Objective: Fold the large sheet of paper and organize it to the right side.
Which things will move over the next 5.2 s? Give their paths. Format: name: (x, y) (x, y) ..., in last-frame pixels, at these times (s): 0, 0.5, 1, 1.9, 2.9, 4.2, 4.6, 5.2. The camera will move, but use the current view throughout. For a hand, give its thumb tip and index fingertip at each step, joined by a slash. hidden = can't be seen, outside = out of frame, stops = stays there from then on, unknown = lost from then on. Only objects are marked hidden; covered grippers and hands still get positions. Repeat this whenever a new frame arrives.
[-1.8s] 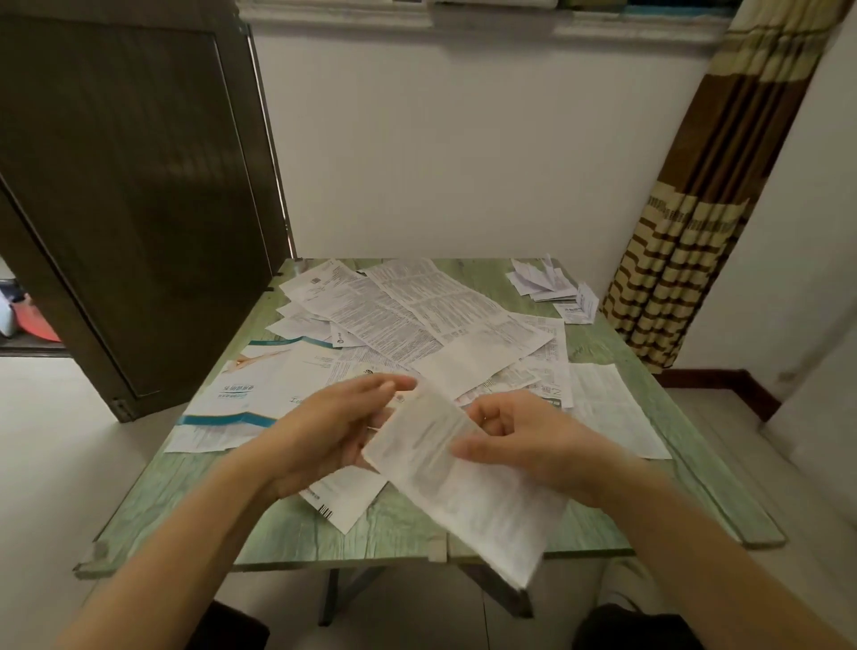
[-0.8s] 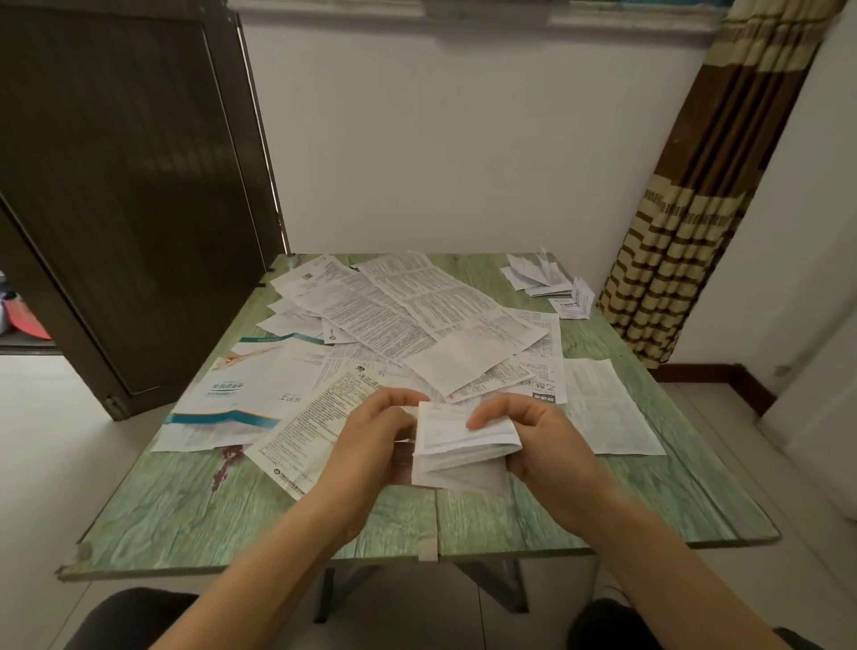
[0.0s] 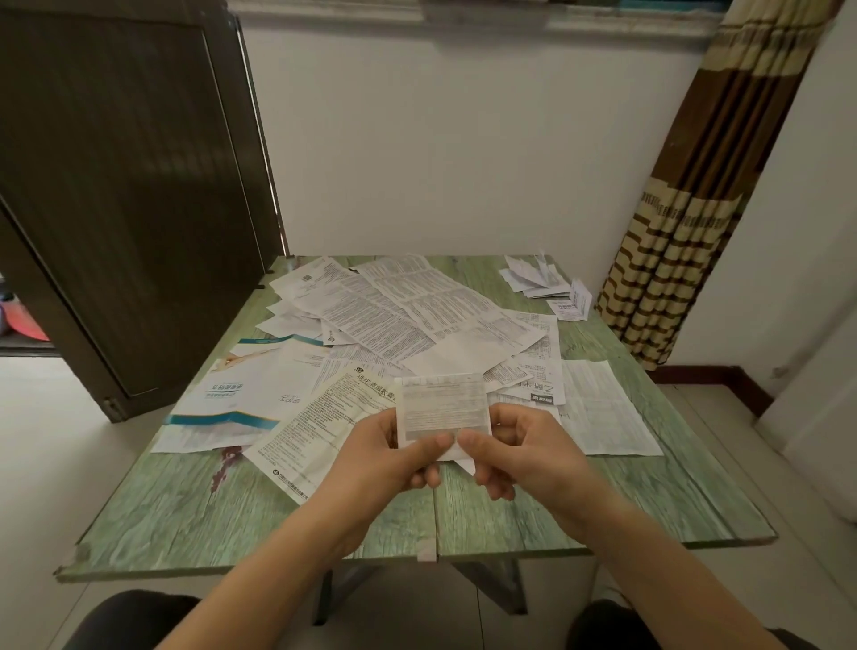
folded white leaflet: (443, 413) (503, 440) hidden hidden (600, 329) (592, 330) stops
small slip with black heading: (454, 355) (454, 355) (454, 355) (454, 355) (454, 355) (487, 352) (503, 310) (517, 348)
left hand: (451, 431)/(458, 419) (453, 423)/(454, 415) (496, 482)/(502, 476) (505, 454)/(500, 418) (543, 348)/(549, 353) (482, 373)/(464, 359) (470, 297)/(474, 304) (473, 325)/(496, 334)
right hand: (455, 431)/(450, 426) (509, 414)/(517, 438) (490, 470)/(493, 431) (531, 473)/(526, 477) (623, 338)/(627, 333) (530, 344)/(515, 342) (528, 314)/(525, 316) (525, 342)/(516, 333)

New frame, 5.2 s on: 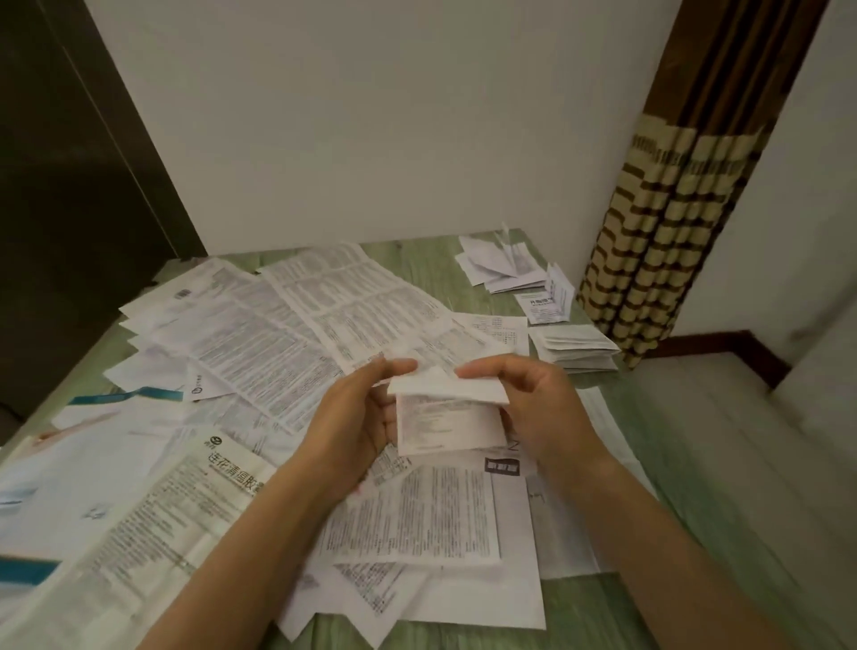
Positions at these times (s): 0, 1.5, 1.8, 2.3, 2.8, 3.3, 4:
small slip with black heading: (449, 409) (565, 334) (564, 324) (547, 308) stops
small leaflet with red marks: (386, 466) (386, 466) (386, 466) (405, 438) (383, 379) (388, 393) (412, 426)
left hand: (395, 358)/(429, 370) (374, 367)/(392, 353) (434, 417)/(400, 354) (419, 418)/(405, 354) (377, 365)/(381, 363) (381, 360)/(401, 378) (399, 382)/(407, 391)
right hand: (473, 377)/(454, 371) (615, 321)/(610, 322) (621, 306)/(615, 309) (535, 320)/(529, 322) (434, 377)/(428, 354) (459, 385)/(421, 391) (440, 383)/(433, 394)

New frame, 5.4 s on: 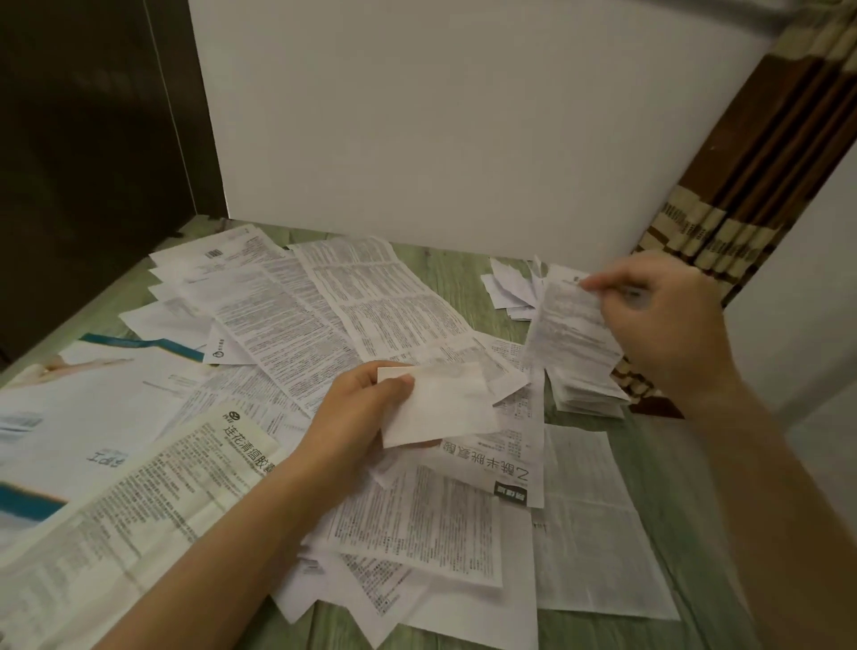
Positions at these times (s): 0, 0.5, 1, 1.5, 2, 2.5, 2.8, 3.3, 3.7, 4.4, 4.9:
small slip with black heading: (576, 328) (424, 420) (405, 433) (410, 386) (422, 383) (437, 393) (450, 420) (444, 425) (433, 411) (486, 402) (593, 377)
small leaflet with red marks: (437, 402) (374, 388) (392, 387) (410, 386) (430, 404) (438, 402) (452, 423) (449, 429) (439, 415) (497, 408) (598, 380)
left hand: (414, 380)/(427, 378) (410, 373)/(437, 379) (423, 383)/(443, 385) (379, 349)/(399, 342) (418, 389)/(405, 359) (431, 375)/(427, 348) (440, 379)/(448, 398) (436, 385)/(449, 388) (416, 366)/(430, 374) (437, 396)/(453, 398) (417, 393)/(446, 390)
right hand: (603, 284)/(581, 273) (450, 361)/(433, 363) (417, 402)/(405, 401) (432, 400)/(459, 375) (470, 377)/(468, 383) (472, 373)/(475, 386) (465, 380)/(483, 346) (456, 383)/(445, 374) (470, 387)/(472, 389) (502, 367)/(507, 380) (628, 370)/(630, 373)

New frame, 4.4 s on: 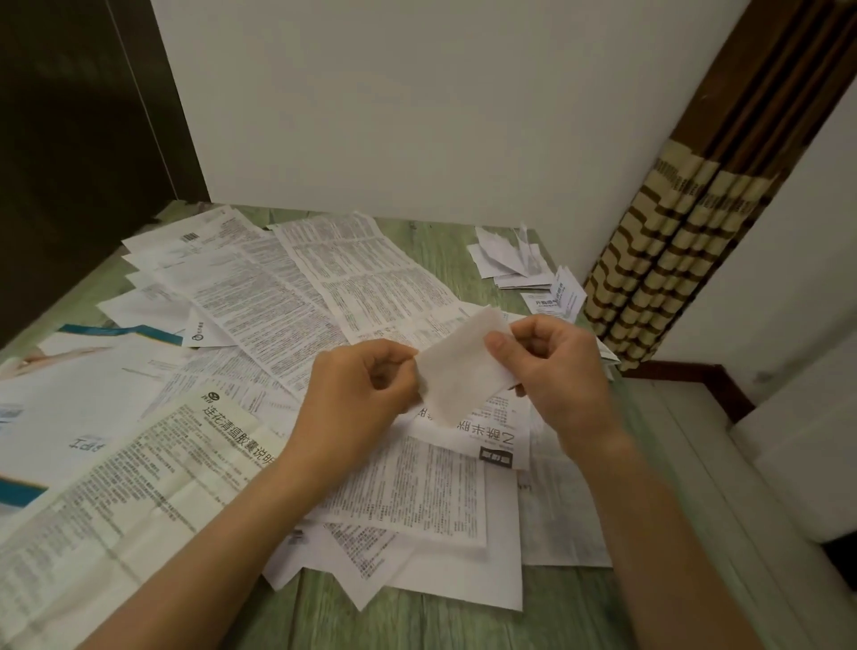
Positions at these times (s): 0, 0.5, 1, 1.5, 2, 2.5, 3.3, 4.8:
small slip with black heading: (465, 366) (582, 339) (575, 339) (582, 337) (591, 334) (603, 330) stops
small leaflet with red marks: (465, 366) (582, 339) (573, 339) hidden hidden hidden hidden hidden
long creased printed leaflet: (368, 281) (368, 281) (368, 281) (368, 281) (383, 284) (294, 435) (316, 540) (390, 646)
left hand: (418, 364)/(433, 365) (399, 362)/(426, 357) (390, 364)/(425, 356) (431, 387)/(421, 349) (385, 307)/(387, 325) (128, 308)/(214, 334) (308, 645)/(341, 584) (241, 427)/(301, 461)
right hand: (484, 332)/(489, 344) (617, 329)/(620, 333) (624, 323)/(617, 323) (553, 331)/(532, 317) (540, 347)/(525, 304) (412, 435)/(394, 390) (459, 496)/(409, 456) (471, 528)/(447, 562)

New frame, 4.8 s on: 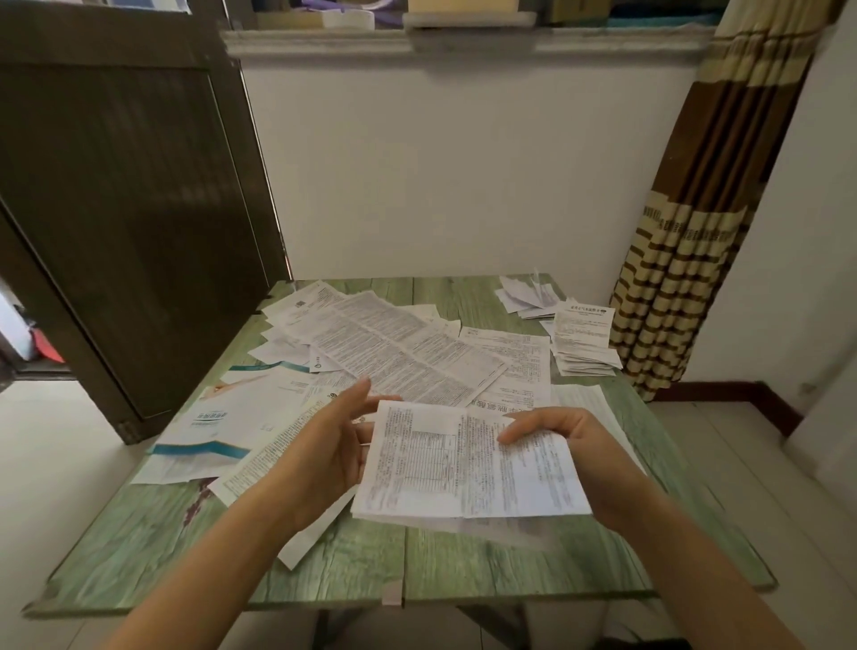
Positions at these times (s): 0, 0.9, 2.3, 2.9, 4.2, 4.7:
long creased printed leaflet: (469, 462) (465, 512) (447, 502) (435, 485) (602, 402) (607, 399)
left hand: (379, 387)/(409, 407) (420, 410)/(425, 424) (428, 442)/(438, 451) (419, 427)/(432, 451) (525, 429)/(551, 430) (461, 406)/(448, 372)
right hand: (508, 445)/(494, 446) (465, 478)/(457, 474) (489, 470)/(469, 493) (445, 438)/(449, 457) (634, 410)/(651, 397) (646, 401)/(628, 391)

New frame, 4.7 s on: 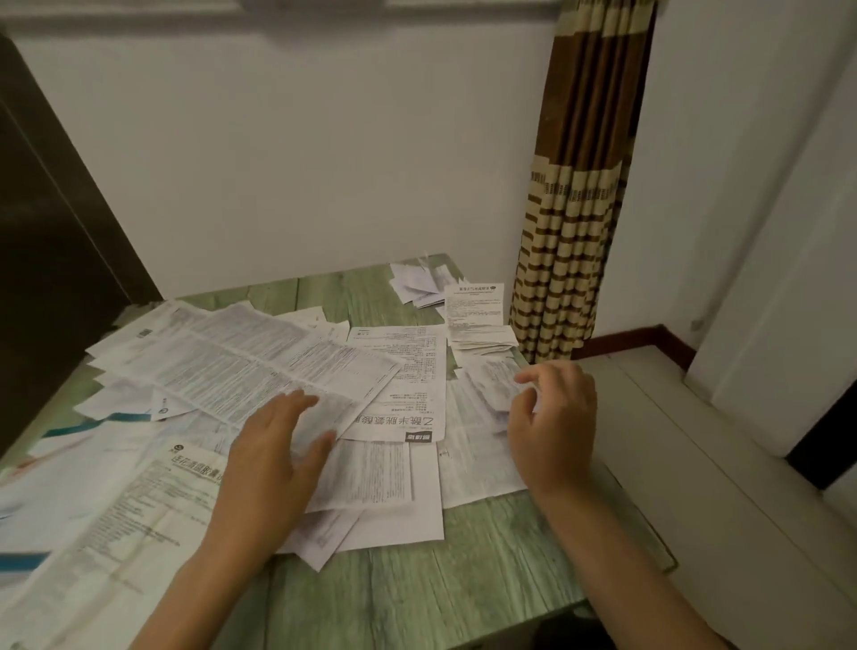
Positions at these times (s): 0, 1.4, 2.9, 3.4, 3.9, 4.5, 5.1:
large two-column printed leaflet: (261, 369) (306, 440) (298, 501) (290, 530) (324, 568) (240, 570) (326, 455)
left hand: (333, 432)/(317, 393) (179, 541)/(126, 432) (87, 503)/(92, 505) (52, 441)/(146, 473) (173, 504)/(200, 505) (80, 470)/(113, 489) (104, 508)/(183, 499)
right hand: (536, 385)/(519, 376) (316, 487)/(316, 457) (311, 469)/(277, 444) (322, 467)/(269, 481) (190, 487)/(199, 498) (308, 446)/(301, 445) (303, 423)/(291, 422)

